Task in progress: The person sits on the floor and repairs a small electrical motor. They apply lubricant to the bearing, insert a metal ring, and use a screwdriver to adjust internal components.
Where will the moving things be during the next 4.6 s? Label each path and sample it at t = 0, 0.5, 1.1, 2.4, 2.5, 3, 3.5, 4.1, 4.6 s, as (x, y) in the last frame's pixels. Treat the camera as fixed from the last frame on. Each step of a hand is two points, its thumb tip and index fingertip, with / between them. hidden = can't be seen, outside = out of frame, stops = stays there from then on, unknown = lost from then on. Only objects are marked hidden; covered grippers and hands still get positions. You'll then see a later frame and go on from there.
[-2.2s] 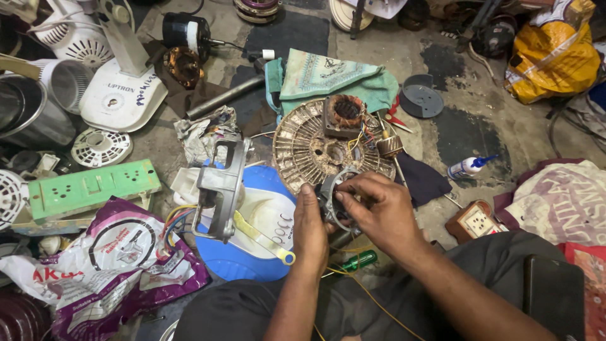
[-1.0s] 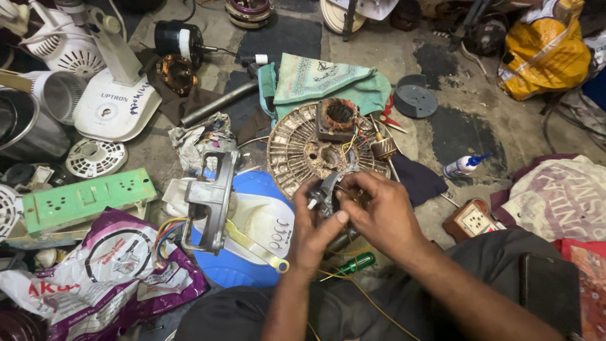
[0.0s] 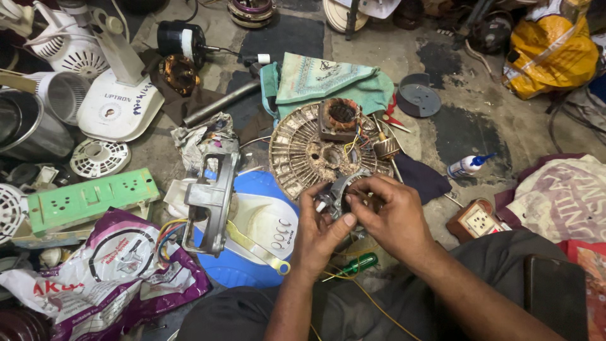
left hand: (349, 218)/(328, 183) (348, 217)/(328, 184) (349, 219)/(328, 185) (348, 217)/(327, 186) (348, 217)/(327, 186) (343, 221)/(326, 183) (331, 207)/(323, 187) stops

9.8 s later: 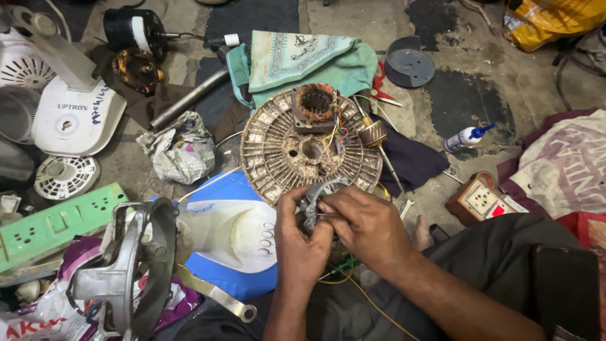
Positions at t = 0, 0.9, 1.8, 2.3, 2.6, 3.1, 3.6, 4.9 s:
round grey metal motor end housing: (319, 202) (318, 202) (318, 205) (343, 208) (346, 209) (339, 191) (336, 193) (333, 185)
yellow-handled screwdriver: hidden hidden hidden (394, 192) (388, 177) (389, 180) (401, 176) (352, 183)
left hand: (324, 216)/(309, 189) (323, 217)/(309, 189) (325, 217)/(311, 191) (326, 203)/(327, 183) (334, 197)/(333, 177) (352, 203)/(333, 182) (341, 201)/(328, 185) (342, 205)/(329, 189)
right hand: (330, 218)/(325, 202) (331, 214)/(326, 200) (333, 215)/(329, 196) (368, 189)/(366, 178) (366, 186)/(365, 184) (363, 181)/(363, 183) (371, 182)/(368, 171) (351, 193)/(349, 181)

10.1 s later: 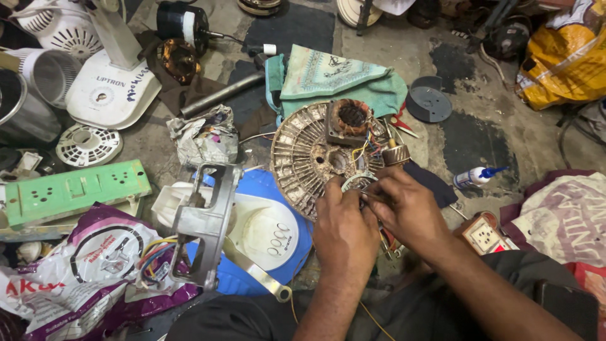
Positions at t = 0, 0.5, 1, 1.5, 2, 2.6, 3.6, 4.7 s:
round grey metal motor end housing: (360, 187) (366, 191) (370, 189) (367, 192) (367, 195) (365, 192) (368, 194) (373, 202)
yellow-handled screwdriver: (375, 196) hidden hidden hidden hidden hidden hidden (407, 196)
left hand: (367, 212)/(357, 195) (372, 212)/(362, 187) (375, 213)/(364, 185) (378, 219)/(360, 182) (372, 225)/(356, 183) (373, 223)/(355, 181) (373, 226)/(356, 181) (377, 213)/(369, 194)
right hand: (371, 203)/(373, 189) (374, 204)/(378, 193) (378, 203)/(380, 195) (373, 212)/(372, 192) (375, 206)/(379, 196) (372, 205)/(375, 191) (367, 195)/(379, 191) (414, 212)/(395, 193)

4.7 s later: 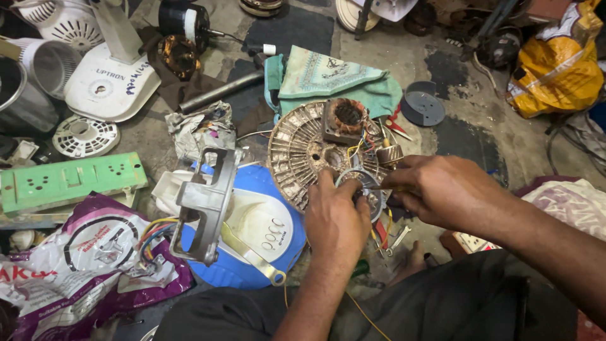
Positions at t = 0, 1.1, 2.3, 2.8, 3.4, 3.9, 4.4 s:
round grey metal motor end housing: (361, 194) (361, 193) (371, 202) (357, 213) (357, 214) (358, 213) (362, 218)
yellow-handled screwdriver: (393, 188) hidden (398, 182) (403, 183) (418, 231) (411, 227) (397, 225)
left hand: (364, 205)/(358, 186) (364, 205)/(350, 177) (344, 209)/(334, 179) (325, 184)/(354, 185) (324, 184)/(346, 186) (329, 186)/(345, 186) (347, 192)/(347, 187)
right hand: (399, 203)/(382, 185) (377, 189)/(375, 181) (389, 196)/(386, 204) (403, 203)/(396, 208) (415, 239)/(413, 217) (414, 237)/(411, 217) (403, 234)/(407, 227)

